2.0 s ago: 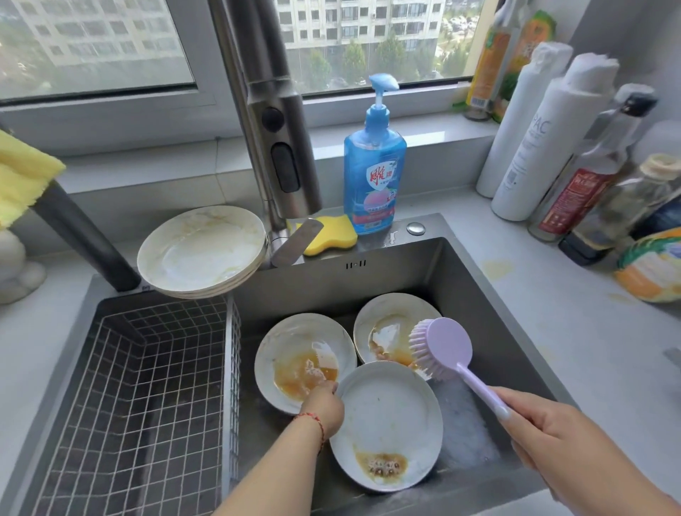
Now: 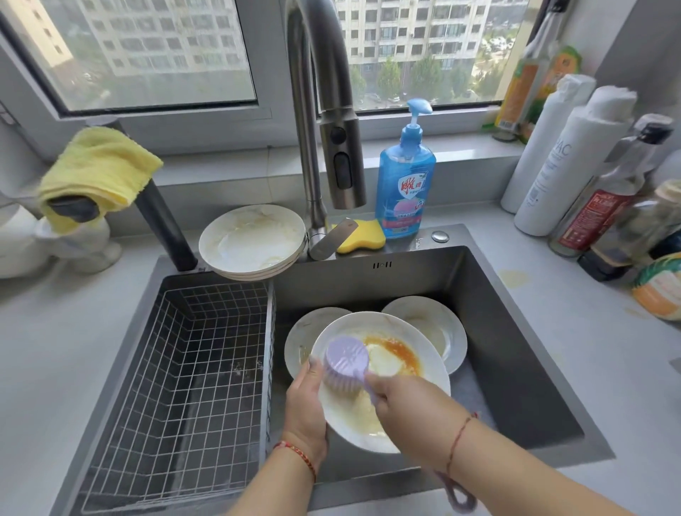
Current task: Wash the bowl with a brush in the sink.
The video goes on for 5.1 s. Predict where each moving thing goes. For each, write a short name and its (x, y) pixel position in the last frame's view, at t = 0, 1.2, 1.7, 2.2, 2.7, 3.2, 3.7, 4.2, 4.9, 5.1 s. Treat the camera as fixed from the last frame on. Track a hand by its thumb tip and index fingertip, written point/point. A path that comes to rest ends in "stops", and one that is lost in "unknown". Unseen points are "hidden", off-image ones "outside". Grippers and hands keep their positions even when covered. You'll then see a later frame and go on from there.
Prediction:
purple dish brush: (370, 387) (363, 381) (396, 411) (427, 389) (420, 352) (382, 346) (402, 389) (447, 347) (439, 365) (439, 345)
white shallow bowl: (380, 381) (362, 372) (358, 367) (358, 376) (370, 369) (381, 373) (355, 360) (373, 363) (367, 361) (376, 352)
left hand: (314, 353)/(334, 352) (308, 333)/(324, 331) (305, 336)/(319, 326) (309, 342)/(325, 335) (320, 341)/(332, 331) (324, 339)/(343, 336) (303, 337)/(313, 326) (308, 346)/(339, 344) (359, 399)/(374, 392) (362, 398)/(359, 366)
right hand: (385, 369)/(375, 359) (368, 376)/(356, 381) (405, 406)/(405, 415) (431, 390)/(428, 393) (427, 351)/(410, 338) (389, 350)/(374, 350) (414, 393)/(403, 406) (424, 369)/(427, 372) (414, 371)/(417, 372) (425, 334)/(413, 349)

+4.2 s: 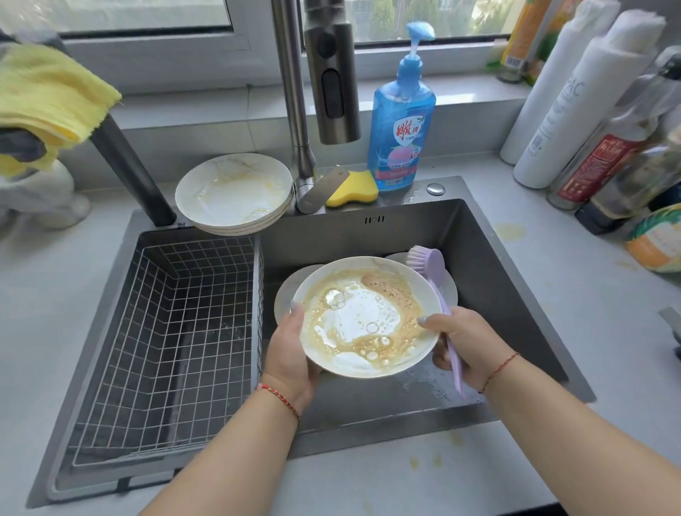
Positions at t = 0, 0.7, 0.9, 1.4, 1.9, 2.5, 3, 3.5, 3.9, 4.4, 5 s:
purple dish brush: (441, 301) (432, 318) (433, 299) (386, 310) (404, 287) (426, 306) (416, 309) (421, 266) (434, 271) (423, 282) (427, 315)
white shallow bowl: (366, 316) (359, 314) (369, 305) (340, 321) (345, 311) (343, 304) (351, 275) (363, 325) (338, 302) (335, 303) (336, 289)
left hand: (297, 301)/(329, 300) (351, 353)/(366, 346) (354, 352)/(350, 320) (343, 316)/(322, 304) (347, 318)/(331, 305) (347, 315)/(328, 300) (357, 293)/(331, 264) (359, 325)/(339, 290) (341, 305)/(310, 289) (336, 308)/(306, 298) (340, 298)/(313, 277)
right hand: (416, 323)/(419, 326) (406, 325)/(409, 326) (420, 288)/(406, 303) (396, 329)/(371, 294) (407, 303)/(381, 269) (427, 312)/(408, 303) (383, 310)/(388, 302) (404, 305)/(397, 269) (436, 284)/(419, 262) (426, 296)/(403, 267) (426, 322)/(410, 319)

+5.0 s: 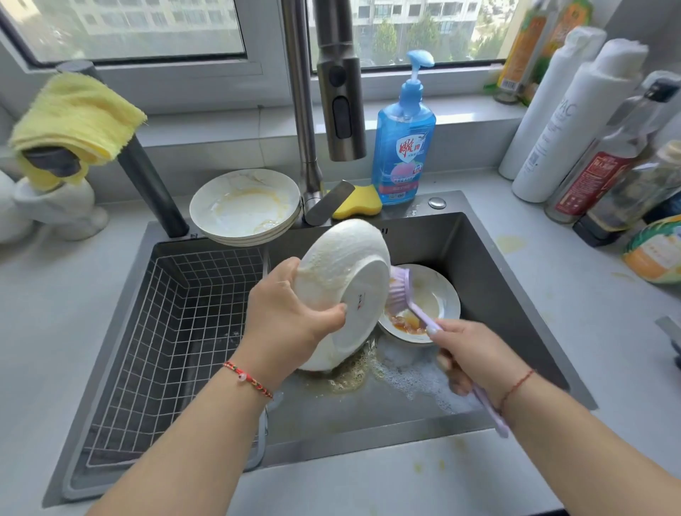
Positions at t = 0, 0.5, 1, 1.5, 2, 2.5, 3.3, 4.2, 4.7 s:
purple dish brush: (430, 322) (431, 315) (427, 262) (436, 290) (424, 291) (411, 273) (425, 272) (427, 279) (421, 294)
white shallow bowl: (343, 295) (354, 283) (366, 328) (335, 303) (331, 305) (339, 313) (348, 294) (336, 300) (326, 296)
left hand: (346, 303)/(321, 283) (351, 293)/(318, 260) (365, 330)/(343, 291) (336, 311)/(313, 287) (334, 316)/(312, 291) (341, 322)/(321, 304) (335, 295)/(310, 267) (332, 311)/(313, 288) (326, 307)/(306, 284)
right hand: (428, 329)/(414, 326) (397, 314)/(399, 311) (409, 310)/(406, 270) (442, 295)/(425, 274) (434, 292)/(406, 276) (420, 281)/(391, 275) (390, 302)/(403, 280) (432, 285)/(413, 267) (423, 303)/(405, 303)

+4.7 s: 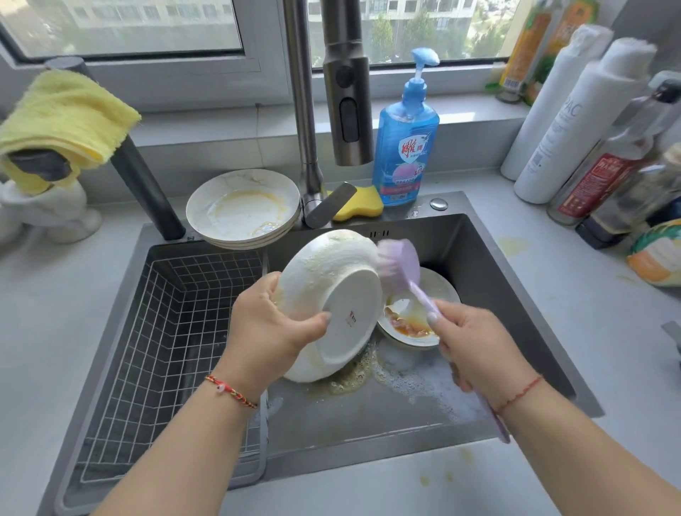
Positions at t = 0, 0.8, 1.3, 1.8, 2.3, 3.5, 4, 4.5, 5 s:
purple dish brush: (427, 301) (420, 291) (470, 339) (501, 323) (458, 332) (448, 305) (452, 310) (461, 321) (480, 332)
white shallow bowl: (330, 304) (328, 308) (379, 326) (416, 280) (371, 304) (243, 210) (242, 201) stops
left hand: (330, 315)/(309, 292) (328, 314)/(307, 288) (358, 358)/(366, 363) (312, 302)/(322, 303) (310, 312)/(329, 306) (214, 230)/(209, 230) (223, 214)/(236, 238) (303, 291)/(312, 297) (313, 351)/(309, 344)
right hand: (429, 311)/(410, 310) (425, 302)/(407, 306) (437, 313)/(415, 321) (476, 310)/(474, 309) (428, 302)/(406, 313) (450, 273)/(423, 298) (451, 281)/(424, 307) (458, 289)/(433, 313) (475, 304)/(452, 327)

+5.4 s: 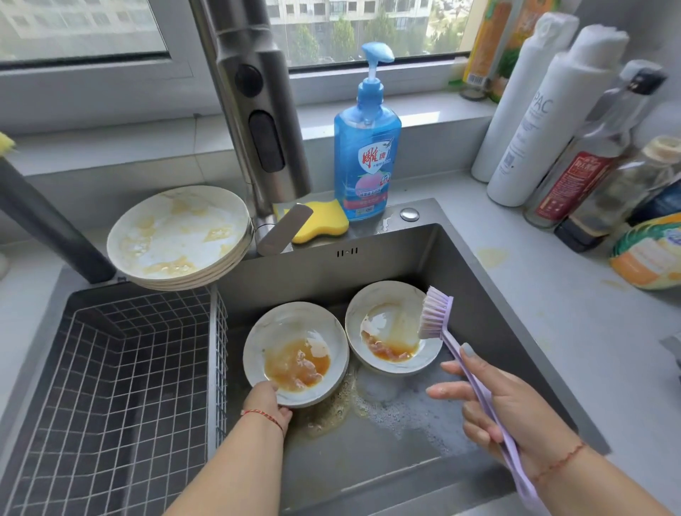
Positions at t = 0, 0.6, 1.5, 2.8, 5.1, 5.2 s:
purple dish brush: (470, 377) (479, 388) (425, 373) (345, 436) hidden (414, 444)
white shallow bowl: (296, 353) (297, 351) (312, 330) (332, 389) (325, 386) (324, 387)
left hand: (280, 386)/(275, 386) (277, 384)/(271, 385) (279, 347)/(294, 343) (255, 388)/(290, 376) (249, 376)/(268, 359) (253, 374)/(268, 355)
right hand: (462, 343)/(440, 366) (470, 355)/(447, 374) (441, 386)/(399, 361) (337, 429)/(333, 429) unknown

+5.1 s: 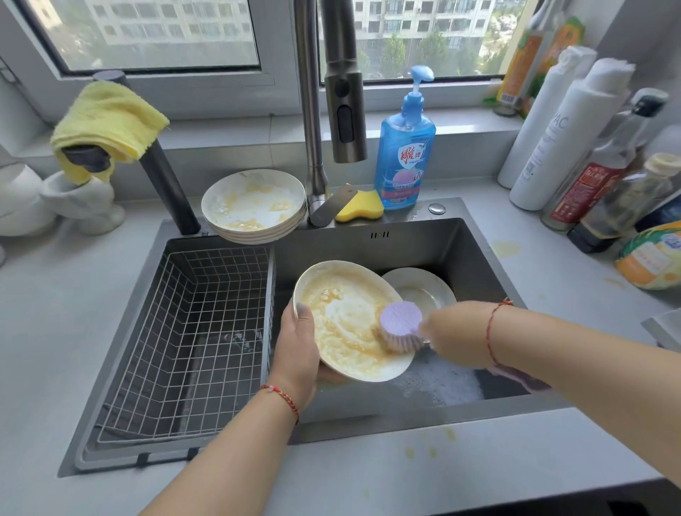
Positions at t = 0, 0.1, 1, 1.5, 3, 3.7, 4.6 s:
purple dish brush: hidden (417, 360) (438, 294) (427, 312) (418, 279) (418, 289) (384, 265)
white shallow bowl: (353, 320) (353, 321) (363, 314) (360, 318) (340, 296) (347, 281) (323, 282)
left hand: (302, 297)/(314, 293) (305, 296)/(314, 291) (295, 302)/(327, 304) (363, 406)/(360, 367) (344, 301)/(321, 287) (343, 283)/(316, 258) (329, 279)/(310, 264)

